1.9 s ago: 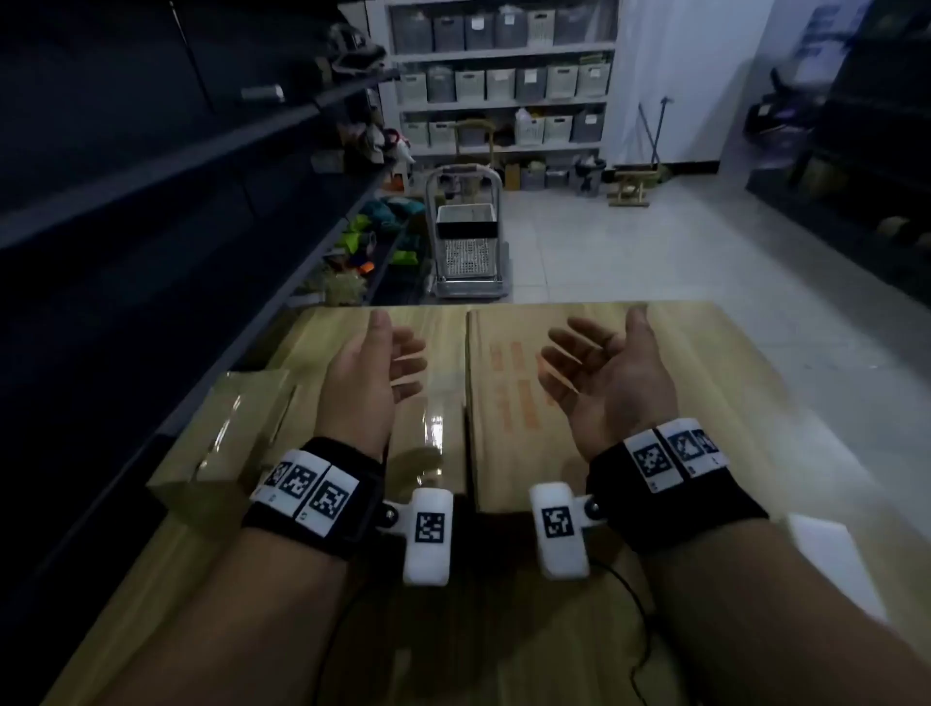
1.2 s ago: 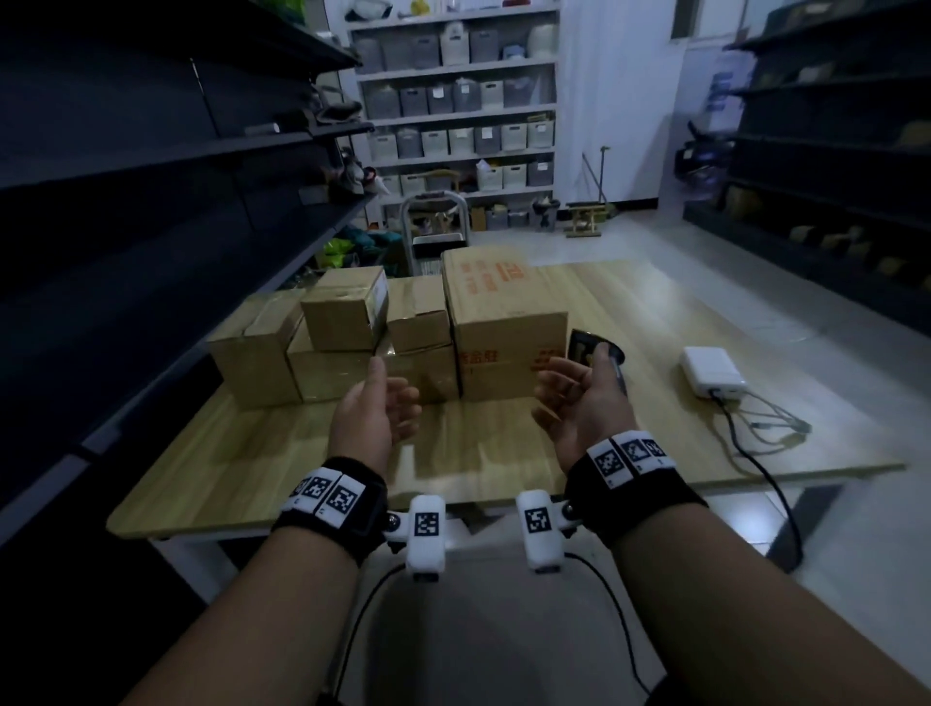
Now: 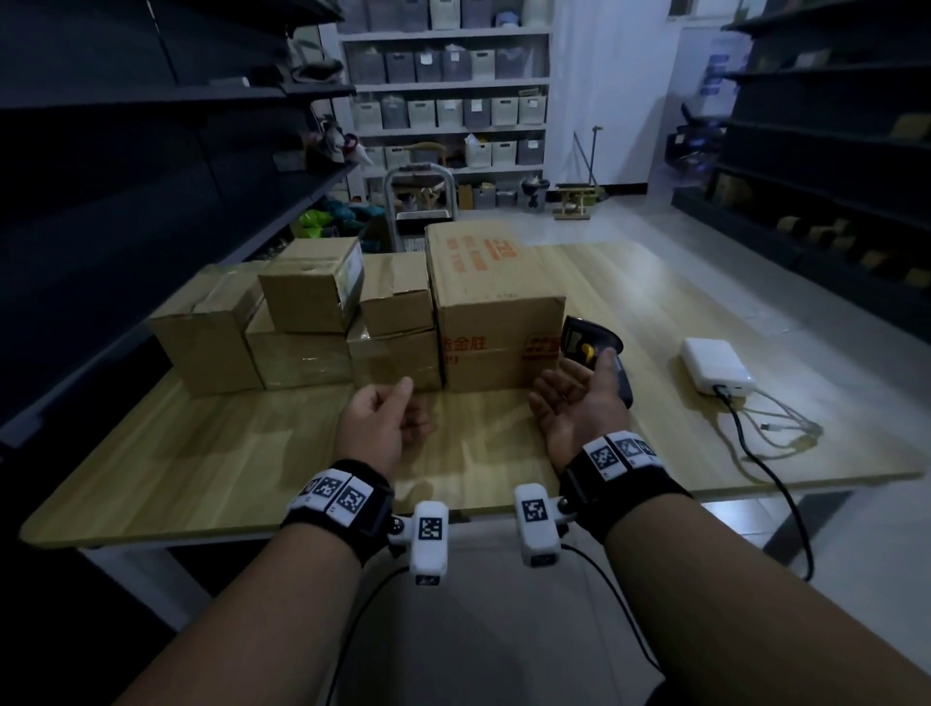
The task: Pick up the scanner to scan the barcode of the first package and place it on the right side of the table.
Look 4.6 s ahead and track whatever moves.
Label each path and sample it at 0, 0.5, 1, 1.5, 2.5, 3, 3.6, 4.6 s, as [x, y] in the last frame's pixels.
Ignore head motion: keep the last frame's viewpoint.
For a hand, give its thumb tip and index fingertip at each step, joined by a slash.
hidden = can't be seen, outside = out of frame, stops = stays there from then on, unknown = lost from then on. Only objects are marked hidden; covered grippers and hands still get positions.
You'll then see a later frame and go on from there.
black handheld barcode scanner: [598, 346] [598, 346] [598, 346] [598, 346] [598, 346] [592, 347] [618, 322] [543, 331]
small cardboard box with white label: [313, 284] [313, 284] [325, 263] [310, 252] [408, 381] [423, 390] [427, 393] [453, 376]
left hand: [406, 383]/[409, 398] [415, 398]/[394, 420] [364, 272]/[293, 235] [312, 255]/[260, 256] [380, 414]/[366, 409] [368, 399]/[382, 398] [377, 400]/[385, 404] [386, 353]/[410, 358]
right hand: [604, 347]/[553, 362] [592, 348]/[554, 372] [583, 347]/[554, 371] [577, 347]/[551, 371] [589, 328]/[569, 348] [599, 337]/[621, 333] [591, 349]/[600, 357] [501, 348]/[518, 351]

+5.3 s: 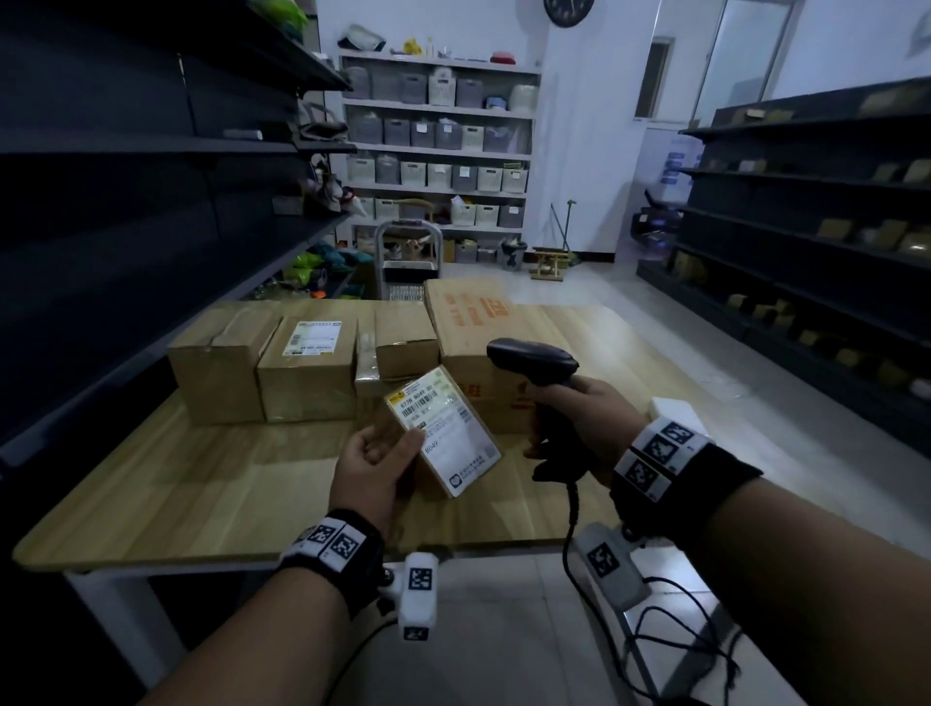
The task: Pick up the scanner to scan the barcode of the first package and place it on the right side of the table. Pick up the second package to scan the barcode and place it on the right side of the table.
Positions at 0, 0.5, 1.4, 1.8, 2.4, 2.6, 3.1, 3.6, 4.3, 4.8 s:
black handheld barcode scanner: [547, 390] [554, 393] [545, 400] [548, 401] [651, 419] [686, 428] [758, 423] [754, 405] [608, 387] [565, 397]
small cardboard box with white label: [441, 432] [436, 429] [435, 427] [436, 428] [506, 411] [589, 423] [651, 419] stops
left hand: [427, 424]/[392, 423] [420, 429]/[388, 416] [418, 427]/[379, 416] [422, 429]/[387, 419] [498, 390]/[456, 411] [574, 395]/[534, 416] [652, 422]/[616, 406] [632, 385]/[609, 404] [448, 354]/[414, 312] [387, 338]/[370, 335]
right hand: [529, 393]/[528, 395] [529, 415]/[530, 421] [527, 428]/[539, 436] [529, 426]/[541, 431] [617, 402]/[599, 406] [651, 413]/[637, 415] [725, 400]/[713, 403] [716, 390]/[699, 389] [564, 373]/[564, 376] [525, 384]/[518, 389]

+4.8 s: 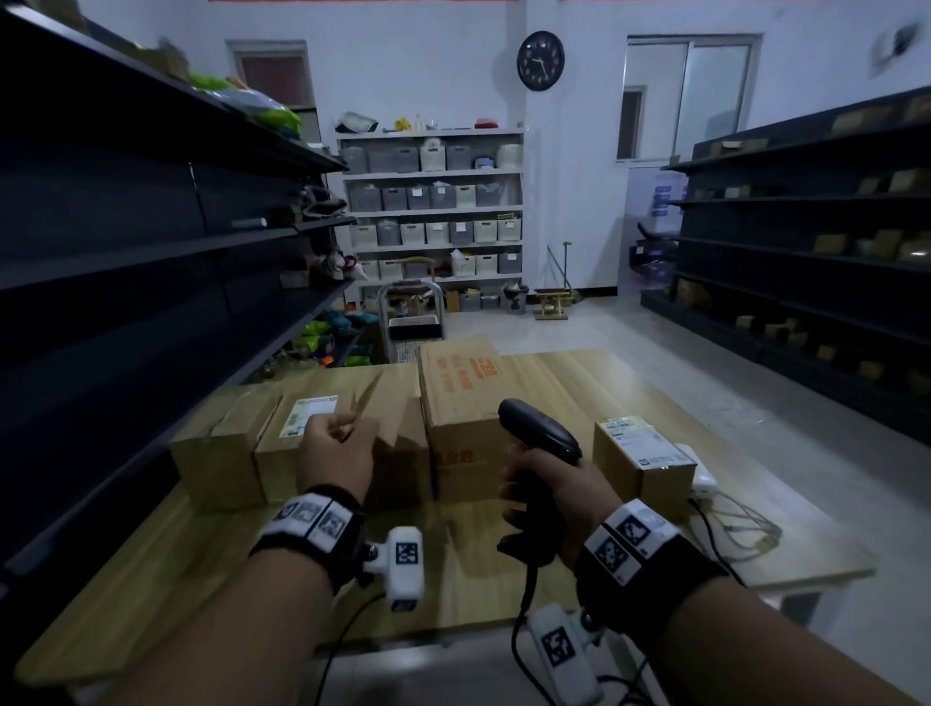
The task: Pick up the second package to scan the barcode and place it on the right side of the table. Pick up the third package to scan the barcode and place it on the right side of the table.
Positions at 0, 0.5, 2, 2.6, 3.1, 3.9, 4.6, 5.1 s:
black handheld barcode scanner: [541, 466] [477, 519] [491, 497] [502, 502] [531, 506] [703, 459] [752, 431] [620, 472]
small flat cardboard box with white label: [381, 409] [387, 513] [409, 498] [411, 500] [412, 501] [603, 432] [642, 421] [642, 420]
left hand: [372, 416]/[357, 414] [332, 529]/[366, 531] [402, 526]/[396, 516] [406, 525]/[397, 515] [404, 529]/[398, 518] [605, 428]/[569, 437] [619, 405]/[618, 437] [503, 426]/[504, 444]
right hand: [506, 452]/[503, 456] [433, 519]/[437, 501] [458, 517]/[469, 526] [471, 523]/[475, 515] [495, 508]/[502, 512] [672, 440]/[666, 439] [726, 405]/[721, 416] [588, 456]/[595, 471]

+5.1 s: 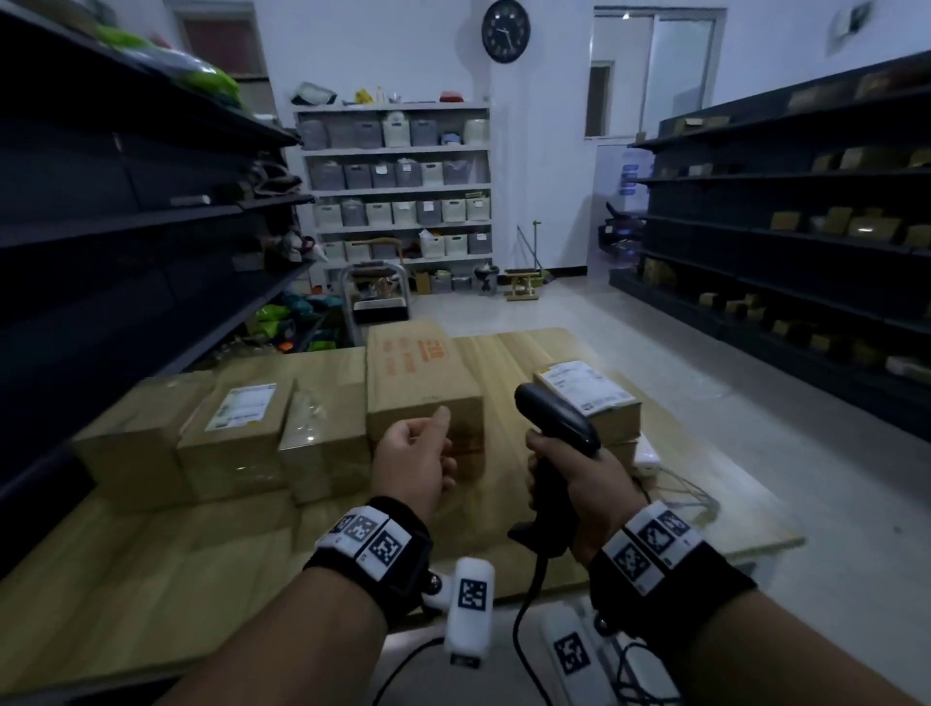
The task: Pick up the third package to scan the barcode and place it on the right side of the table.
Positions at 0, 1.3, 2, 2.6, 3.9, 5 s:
black handheld barcode scanner: [554, 454] [455, 502] [463, 501] [452, 509] stops
medium cardboard box with shiny tape and label: [326, 440] [326, 440] [329, 454] [315, 496] [333, 505] [346, 507]
left hand: [439, 411]/[441, 429] [293, 459]/[300, 485] [299, 451]/[298, 484] [252, 512]/[269, 526] [318, 510]/[284, 476] [320, 499]/[300, 479]
right hand: [523, 440]/[530, 455] [440, 467]/[429, 490] [448, 467]/[434, 486] [434, 474]/[421, 492] stops

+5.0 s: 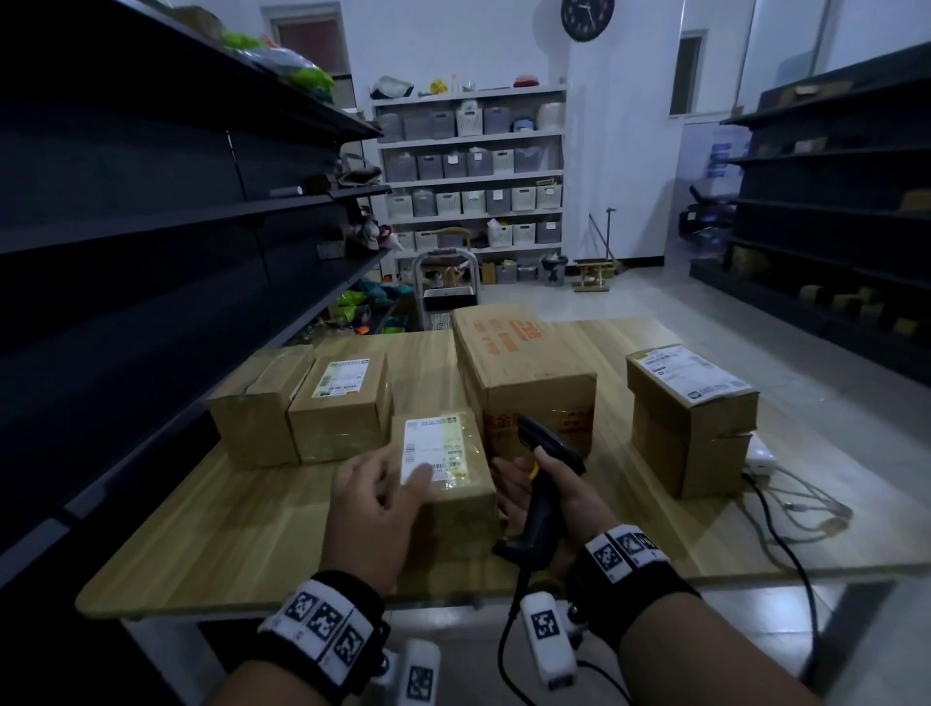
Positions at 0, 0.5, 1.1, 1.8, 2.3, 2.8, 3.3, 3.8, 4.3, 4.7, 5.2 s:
black handheld barcode scanner: [544, 488] [547, 488] [547, 487] [538, 481] [548, 474] [554, 467] [557, 467] [565, 473] [601, 468] [710, 470] [764, 505]
medium cardboard box with shiny tape and label: [444, 477] [451, 470] [435, 444] [427, 432] [424, 431] [426, 430] [426, 431] [420, 431] [429, 418] [562, 416] [635, 471]
left hand: [423, 467]/[401, 447] [438, 473]/[409, 468] [416, 472]/[385, 459] [420, 475]/[379, 450] [418, 478]/[379, 450] [418, 476]/[378, 452] [420, 475]/[383, 453] [408, 467]/[374, 455] [390, 448]/[408, 440] [521, 441]/[517, 443] [599, 455]/[584, 471]
right hand: [529, 452]/[513, 470] [534, 447]/[519, 466] [531, 449]/[519, 468] [511, 487]/[519, 490] [520, 497]/[518, 475] [524, 497]/[531, 496] [527, 498]/[534, 493] [532, 491]/[535, 492] [558, 467]/[559, 453] [665, 460]/[662, 457] [717, 495]/[721, 471]

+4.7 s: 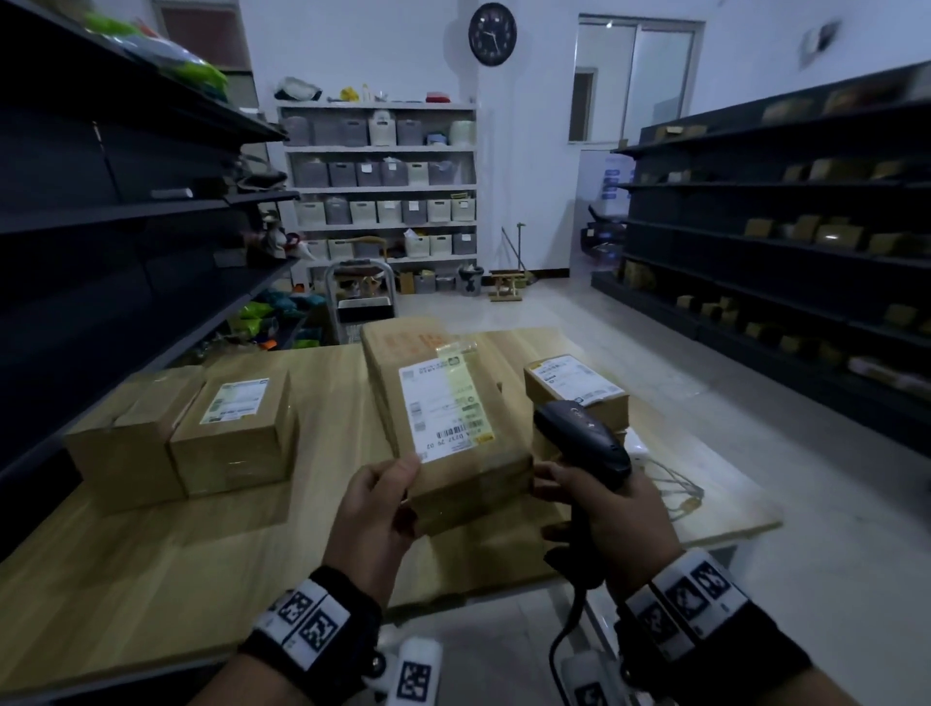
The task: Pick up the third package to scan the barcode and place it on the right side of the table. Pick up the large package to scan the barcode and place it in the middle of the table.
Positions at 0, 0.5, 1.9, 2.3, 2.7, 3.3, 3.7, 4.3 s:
black handheld barcode scanner: [585, 469] [631, 495] [505, 412] [484, 402] [488, 408] [476, 414] [469, 418] [483, 409]
medium cardboard box with shiny tape and label: [455, 429] [526, 475] [467, 451] hidden hidden hidden hidden hidden
large cardboard box with red print: [407, 357] [407, 357] [382, 381] [358, 389] [361, 387] [368, 413] [377, 403] [358, 390]
left hand: [417, 456]/[419, 458] [494, 463]/[484, 479] [359, 449]/[336, 401] [351, 422]/[304, 362] [375, 410]/[358, 381] [413, 409]/[324, 390] [411, 415]/[321, 383] [322, 392]/[263, 383]
right hand: [548, 463]/[547, 461] [594, 490]/[598, 468] [473, 399]/[476, 393] [460, 377]/[457, 392] [471, 384]/[464, 397] [456, 391]/[452, 403] [444, 410]/[440, 409] [460, 394]/[459, 403]

